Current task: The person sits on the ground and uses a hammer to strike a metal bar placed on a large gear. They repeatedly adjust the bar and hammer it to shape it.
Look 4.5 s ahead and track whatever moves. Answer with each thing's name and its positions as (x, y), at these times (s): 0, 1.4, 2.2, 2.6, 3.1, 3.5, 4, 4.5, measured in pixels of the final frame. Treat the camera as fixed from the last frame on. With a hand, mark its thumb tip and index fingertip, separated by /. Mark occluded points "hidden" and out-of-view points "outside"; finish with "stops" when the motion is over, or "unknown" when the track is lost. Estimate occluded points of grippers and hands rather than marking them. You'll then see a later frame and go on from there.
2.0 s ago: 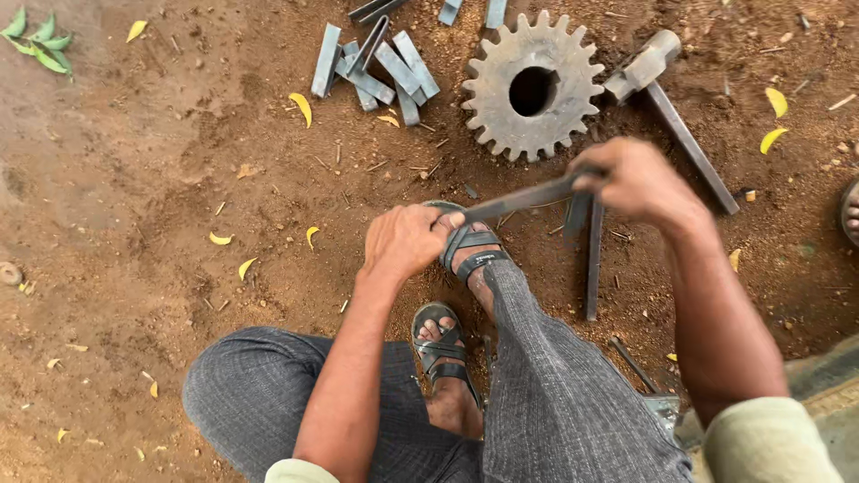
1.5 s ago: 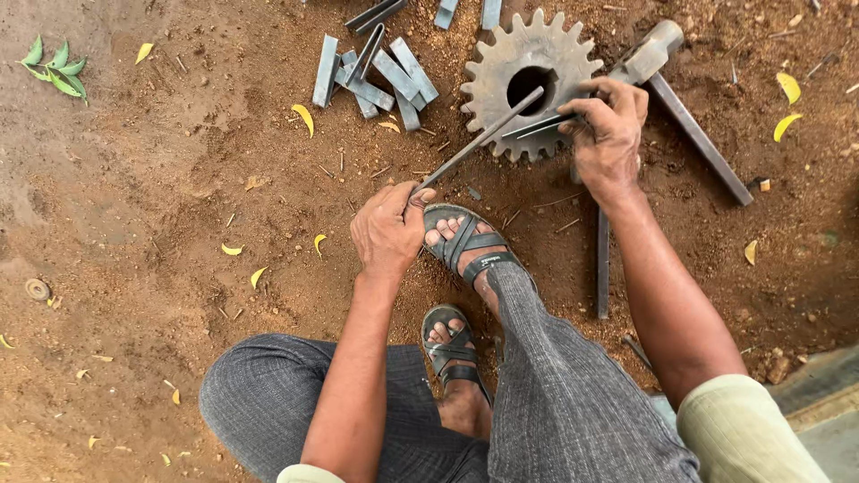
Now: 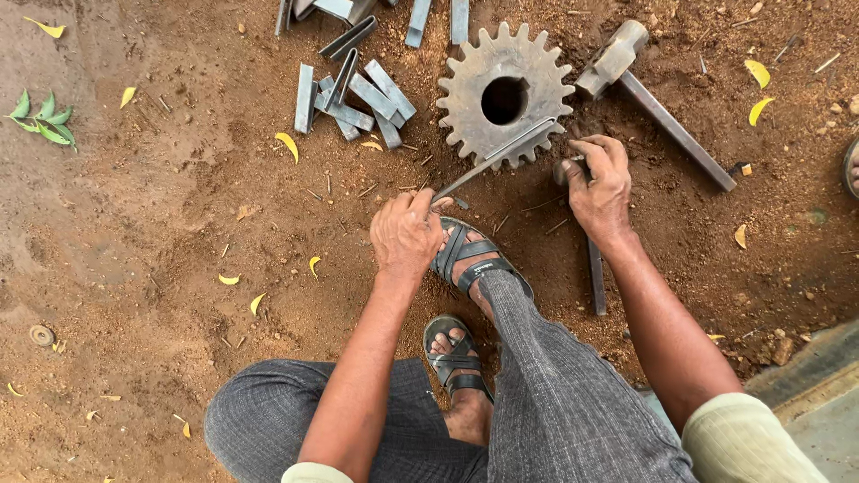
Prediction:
short hammer with dark handle: (593, 248) (568, 159) (594, 164) (598, 159) (573, 172) (599, 204) (596, 219) (594, 219)
left hand: (428, 213)/(427, 194) (427, 208)/(425, 205) (451, 191)/(432, 187) (455, 202)/(428, 193) (462, 203)/(436, 193) (461, 190)/(441, 189) (457, 188)/(445, 194) (454, 190)/(446, 199)
right hand: (567, 165)/(576, 146) (562, 177)/(589, 123) (577, 167)/(609, 109) (579, 171)/(617, 113) (559, 183)/(591, 133) (582, 209)/(617, 166) (587, 222)/(612, 184) (586, 222)/(611, 185)

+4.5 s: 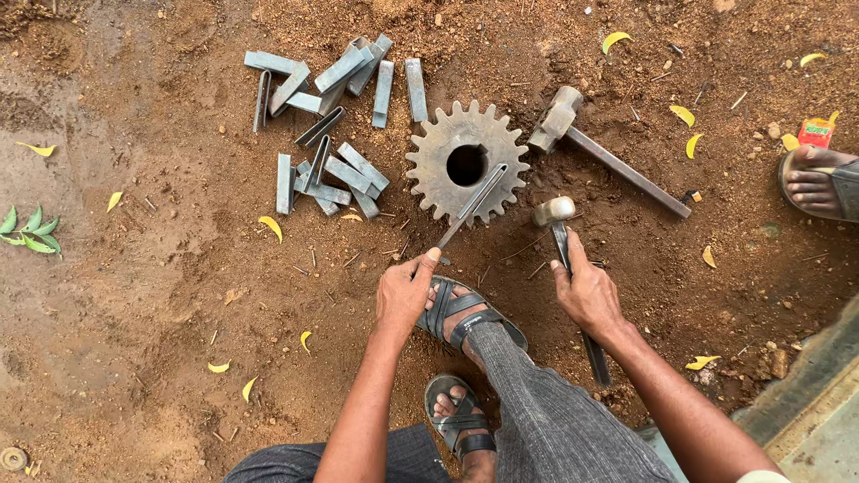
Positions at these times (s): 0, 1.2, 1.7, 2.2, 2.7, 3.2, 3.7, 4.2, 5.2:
short hammer with dark handle: (566, 262) (585, 250) (585, 250) (585, 250) (584, 249) (549, 227) (567, 214) (585, 256) (585, 256)
left hand: (433, 252)/(427, 259) (429, 260)/(443, 297) (443, 260)/(453, 297) (450, 261)/(460, 299) (452, 260)/(465, 301) (449, 258)/(461, 300) (453, 255)/(464, 298) (451, 262)/(458, 297) (437, 255)/(422, 258)
right hand: (559, 264)/(576, 228) (491, 206)/(503, 180) (496, 214)/(509, 185) (503, 208)/(522, 184) (576, 252)/(591, 246) (536, 235)/(549, 219) (557, 219)/(575, 175) (550, 215)/(550, 201) (508, 191)/(494, 151)

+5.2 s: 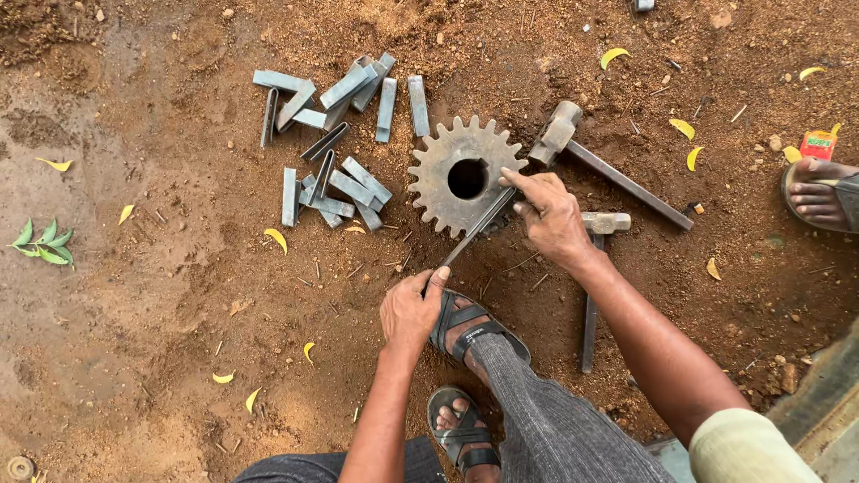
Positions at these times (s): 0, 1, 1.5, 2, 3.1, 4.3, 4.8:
long flat steel bar: (470, 236) (407, 259) (325, 306) (376, 260) (373, 317) (465, 253) (465, 257)
U-shaped folded steel strip: (352, 188) (352, 188) (352, 188) hidden (358, 156) (496, 187) (479, 194)
left hand: (444, 269)/(429, 272) (407, 312)/(416, 326) (370, 345)/(399, 347) (419, 291)/(440, 297) (405, 356)/(426, 361) (459, 321)/(469, 334) (456, 322)/(473, 341)
right hand: (515, 207)/(501, 168) (529, 281)/(516, 273) (502, 325)/(492, 315) (418, 418)/(411, 408) (362, 186)/(364, 170) (514, 192)/(502, 184) (495, 217)/(488, 196)

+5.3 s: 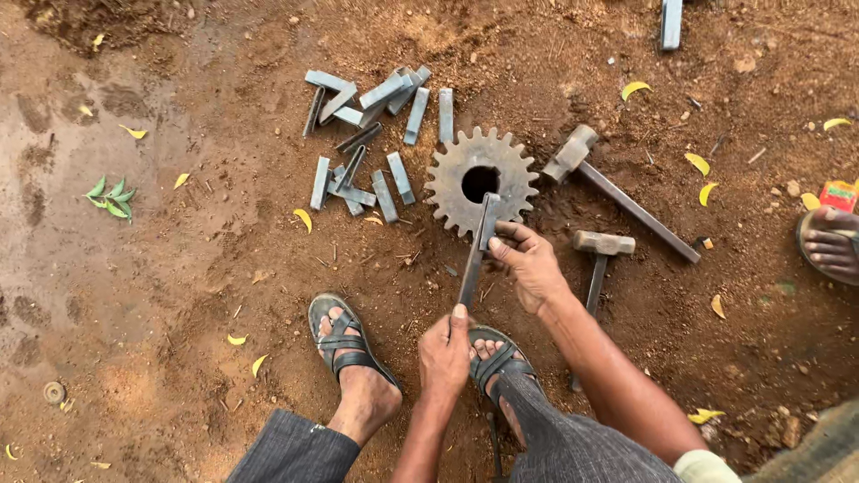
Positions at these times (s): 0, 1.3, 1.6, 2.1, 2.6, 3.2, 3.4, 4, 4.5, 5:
long flat steel bar: (472, 268) (488, 238) (485, 239) (486, 233) (492, 228) (490, 235) (487, 227) (482, 235) (481, 240) (491, 230)
short hammer with dark handle: (596, 282) (596, 282) (611, 291) (567, 335) (532, 309) (522, 294) (528, 260) (492, 294) (495, 263) (533, 265)
U-shaped folded steel strip: (487, 223) (514, 206) (508, 212) (499, 213) (510, 206) (504, 219) (501, 207) (499, 207) (490, 228) (502, 213)
left hand: (460, 310)/(471, 326) (472, 271)/(455, 260) (468, 270)/(454, 255) (468, 269)/(464, 258) (471, 265)/(461, 248) (472, 266)/(462, 249) (470, 270)/(464, 255) (470, 266)/(459, 250) (470, 267)/(459, 252) (472, 270)/(466, 253)
right hand: (493, 242)/(492, 225) (584, 281)/(620, 267) (598, 295)/(608, 290) (591, 299)/(620, 287) (554, 287)/(571, 257) (556, 268)/(560, 239) (549, 255)/(561, 217) (528, 283)/(527, 248) (530, 266)/(531, 226) (555, 245)/(575, 206)

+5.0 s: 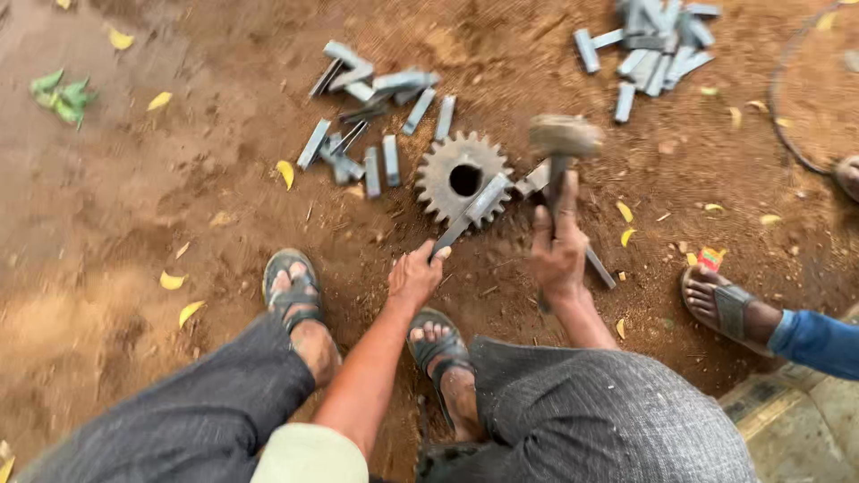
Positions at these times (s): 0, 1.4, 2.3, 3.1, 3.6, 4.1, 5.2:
short hammer with dark handle: (556, 185) (515, 204) (535, 194) (535, 212) (506, 208) (541, 185) (540, 263)
left hand: (440, 255)/(433, 245) (447, 254)/(438, 256) (452, 252)/(441, 253) (460, 247)/(449, 256) (458, 254)/(446, 256) (456, 256)/(444, 262) (459, 258)/(457, 267)
right hand: (537, 214)/(565, 176) (519, 220)/(534, 180) (531, 218)/(554, 180) (517, 236)/(540, 201) (508, 236)/(520, 198) (526, 212)/(546, 178) (534, 279)/(550, 255)

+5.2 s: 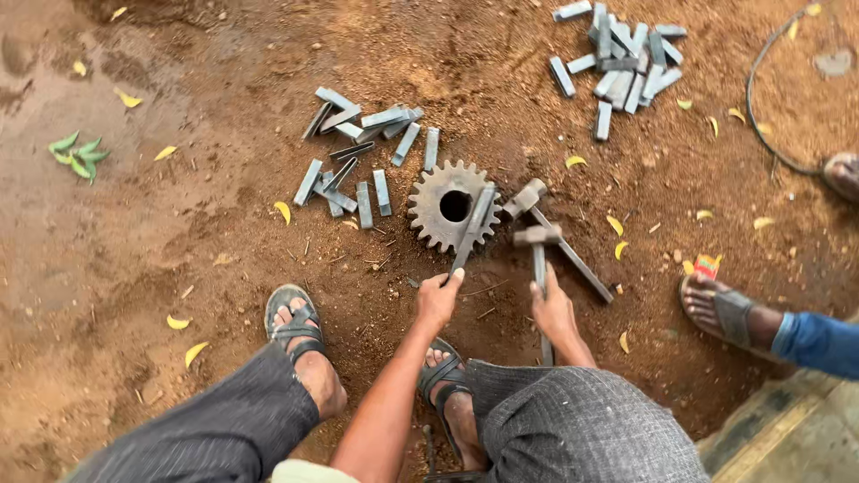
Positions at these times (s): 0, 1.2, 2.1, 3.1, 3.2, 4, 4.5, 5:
long flat steel bar: (470, 236) (473, 244) (469, 249) (454, 262) (455, 267) (432, 258) (427, 254) (442, 227)
short hammer with dark handle: (541, 271) (550, 296) stops
U-shaped folded steel strip: (481, 211) (490, 206) (492, 206) (493, 215) (491, 216) (448, 233) (445, 239) (456, 206)
left hand: (460, 272)/(460, 280) (474, 269)/(469, 293) (464, 280)/(450, 287) (433, 299)/(425, 329) (435, 300)/(425, 331) (416, 293)/(422, 323) (414, 289)/(420, 313) (427, 268)/(424, 283)
right hand: (537, 286)/(551, 261) (493, 221)/(501, 213) (489, 220)/(495, 223) (494, 230)/(505, 220) (493, 232)/(504, 220) (470, 242)/(464, 226) (477, 242)/(483, 228) (539, 313)/(555, 294)

